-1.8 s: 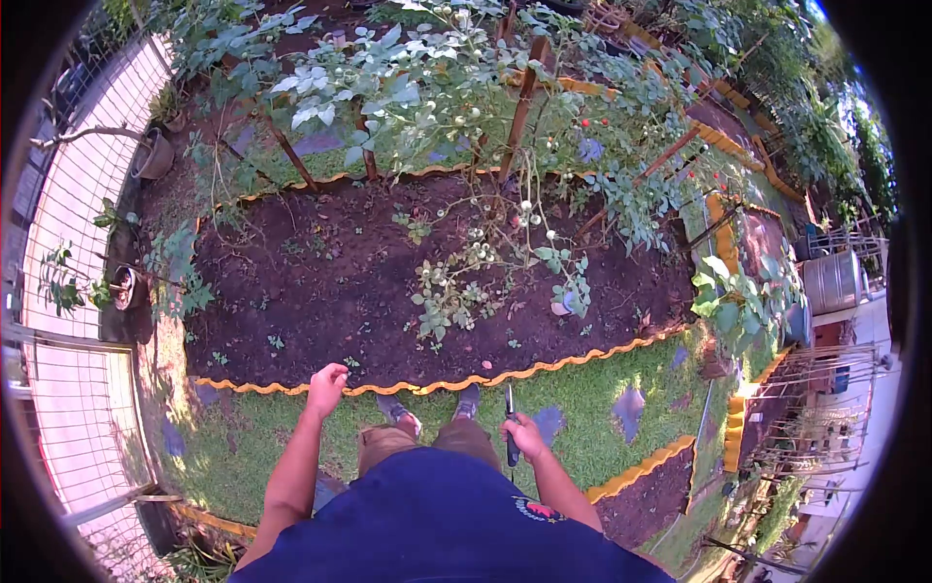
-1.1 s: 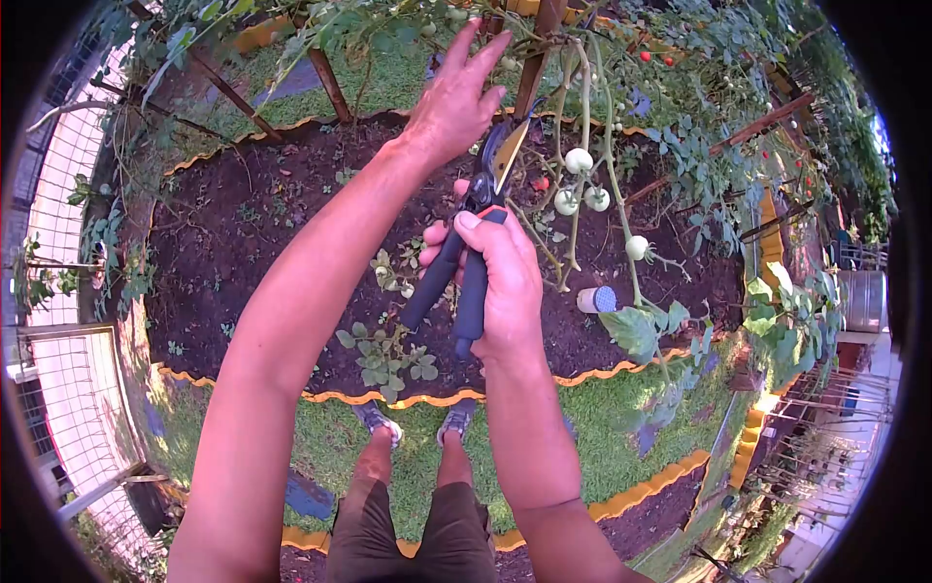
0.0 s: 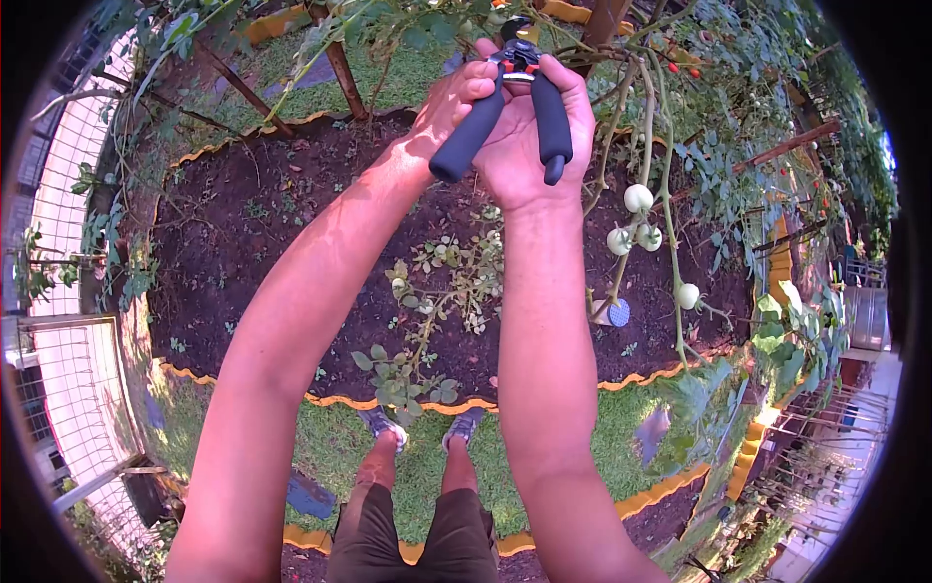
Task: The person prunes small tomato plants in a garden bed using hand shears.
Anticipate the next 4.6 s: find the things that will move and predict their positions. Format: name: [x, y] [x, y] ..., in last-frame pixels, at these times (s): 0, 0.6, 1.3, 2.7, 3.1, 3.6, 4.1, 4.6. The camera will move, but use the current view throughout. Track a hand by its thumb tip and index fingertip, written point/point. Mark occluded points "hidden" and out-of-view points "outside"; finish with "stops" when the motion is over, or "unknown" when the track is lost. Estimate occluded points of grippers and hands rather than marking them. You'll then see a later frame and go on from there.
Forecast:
black-handled pruning shears: [513, 87] [444, 176] [432, 166] [506, 115] [501, 103] [503, 98] [503, 96] [510, 127]
small leafy tomato sprig: hidden hidden hidden [422, 94] [416, 89] [409, 87] [395, 83] [372, 139]
left hand: [478, 76]/[503, 61] [398, 74]/[371, 57] [377, 83]/[364, 80] [403, 125]/[398, 115] [397, 122]/[391, 110] [391, 120]/[387, 108] [387, 128]/[381, 122] [357, 188]/[349, 182]
right hand: [557, 65]/[481, 45] [432, 163]/[432, 163] [408, 178]/[428, 159] [490, 131]/[526, 110] [485, 117]/[523, 95] [484, 112]/[527, 92] [484, 107]/[514, 98] [492, 145]/[517, 136]

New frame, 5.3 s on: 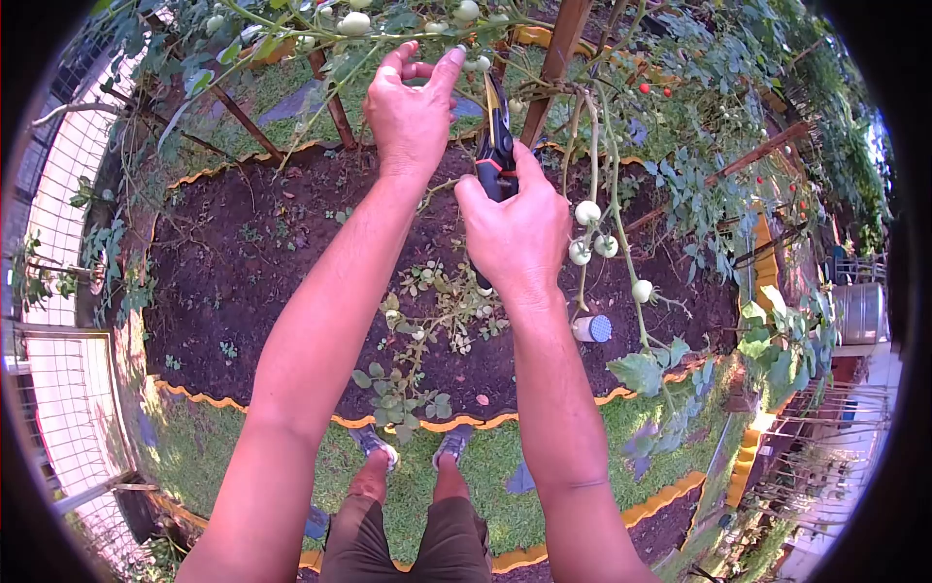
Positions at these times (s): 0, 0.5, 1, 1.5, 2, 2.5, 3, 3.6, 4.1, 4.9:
black-handled pruning shears: [495, 172] [478, 238] [489, 248] [478, 151] [470, 137] [473, 145] [461, 276] [460, 279] [465, 264] [459, 194]
left hand: [459, 55]/[420, 50] [465, 46]/[460, 54] [478, 53]/[472, 54] [450, 58]/[446, 49] [446, 56]/[439, 50] [437, 75]/[431, 67] [350, 220]/[346, 192] [402, 129]/[397, 124] [434, 99]/[426, 92] [437, 97]/[430, 100]
right hand: [474, 180]/[499, 168] [456, 247]/[485, 213] [470, 259]/[496, 231] [458, 162]/[460, 157] [452, 140]/[453, 145] [453, 152]/[454, 151] [439, 285]/[440, 261] [444, 281]/[444, 274] [450, 264]/[449, 260] [457, 177]/[448, 185]

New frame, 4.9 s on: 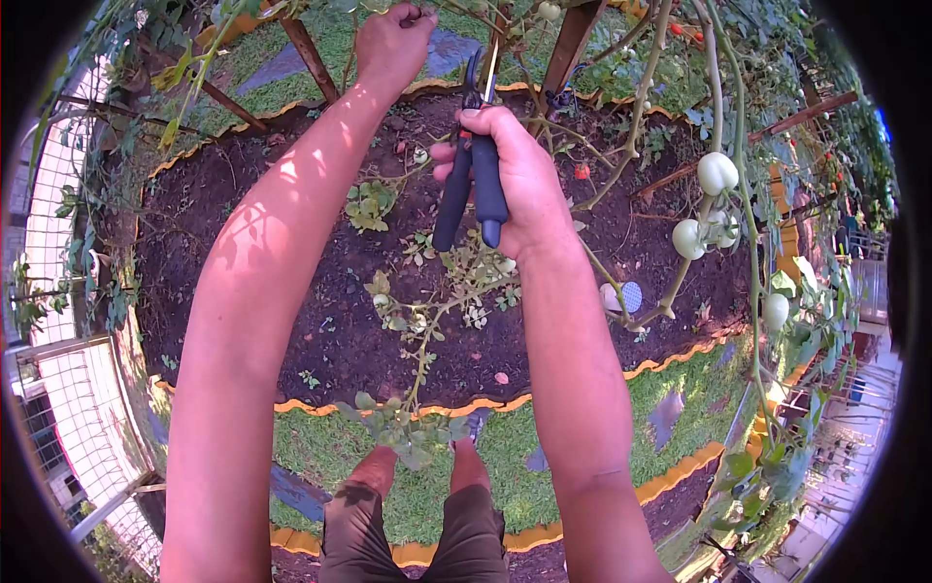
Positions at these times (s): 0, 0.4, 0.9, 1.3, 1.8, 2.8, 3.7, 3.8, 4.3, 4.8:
black-handled pruning shears: [473, 138] [453, 55] [459, 23] [460, 13] [467, 14] [450, 116] [432, 42] [430, 42] [430, 43] [431, 137]
left hand: [432, 19]/[422, 25] [429, 20]/[423, 22] [424, 28]/[433, 15] [435, 27]/[437, 24] [425, 37]/[425, 36] outside [395, 14]/[400, 11] [394, 16]/[400, 13] [394, 20]/[396, 15] [379, 88]/[373, 75]
right hand: [470, 111]/[456, 126] [490, 23]/[450, 38] outside/[457, 4] outside outside [441, 85]/[441, 100] [415, 57]/[438, 51] [414, 56]/[438, 52] [413, 56]/[436, 51] [411, 108]/[440, 121]

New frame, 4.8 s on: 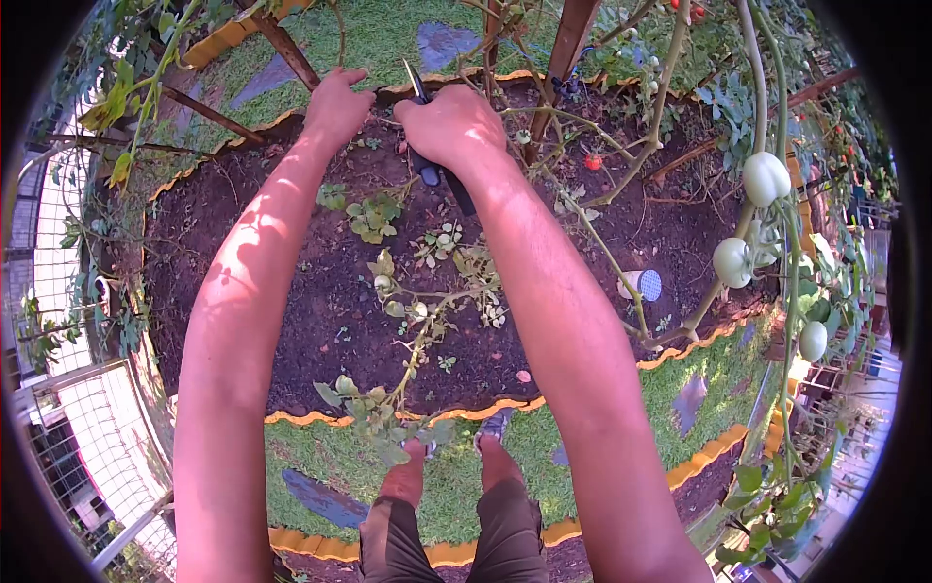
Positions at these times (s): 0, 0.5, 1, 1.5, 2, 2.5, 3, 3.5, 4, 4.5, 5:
black-handled pruning shears: [430, 138] [462, 146] [471, 218] [493, 224] [508, 211] [522, 118] [496, 165] [501, 126] [543, 113] [507, 91] [499, 97]
left hand: [370, 90]/[363, 77] [450, 21]/outside outside outside [471, 52]/[445, 40] [491, 34]/[486, 33] [413, 95]/[406, 82] [440, 137]/[441, 93] [532, 91]/[555, 20] [543, 110]/[549, 53] [544, 112]/[547, 72]
right hand: [405, 109]/[438, 120] [453, 127]/[458, 133] [458, 212]/[463, 206] [481, 218]/[478, 210] [492, 193]/[501, 181] [497, 122]/[542, 102] [479, 170]/[514, 151] [511, 80]/[504, 95] [555, 51]/[529, 79] [517, 30]/[510, 57] [508, 43]/[513, 70]

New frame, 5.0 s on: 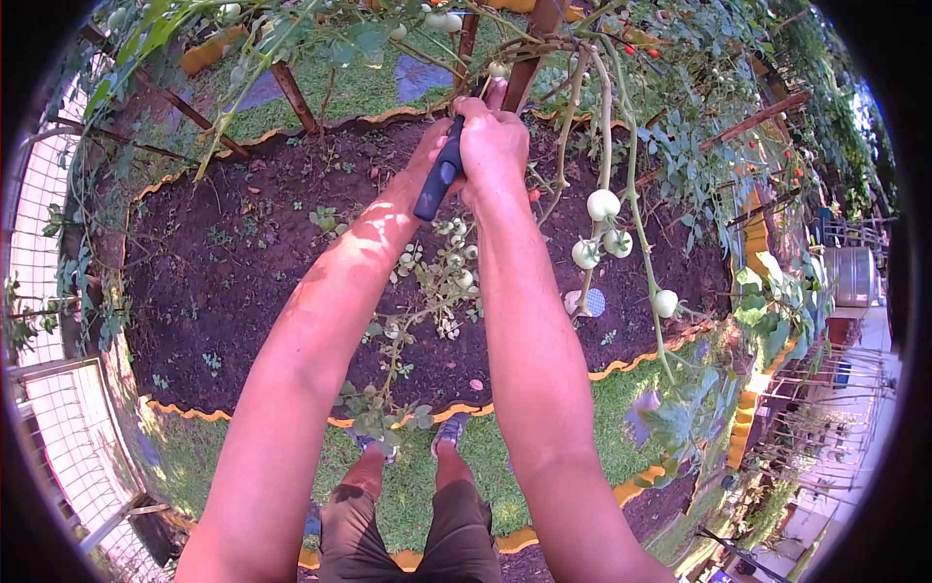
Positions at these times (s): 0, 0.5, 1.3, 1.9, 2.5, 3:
black-handled pruning shears: [451, 146] [450, 147] [402, 403] [404, 427] [384, 166] [407, 152]
left hand: [487, 156]/[493, 123] [479, 156]/[482, 139] [343, 216]/[316, 157] [249, 338]/[245, 303] [389, 118]/[417, 78] [399, 117]/[428, 89]
right hand: [460, 106]/[465, 124] [463, 102]/[459, 119] [407, 416]/[403, 378] [412, 430]/[411, 403] [397, 128]/[386, 144] [410, 121]/[409, 131]

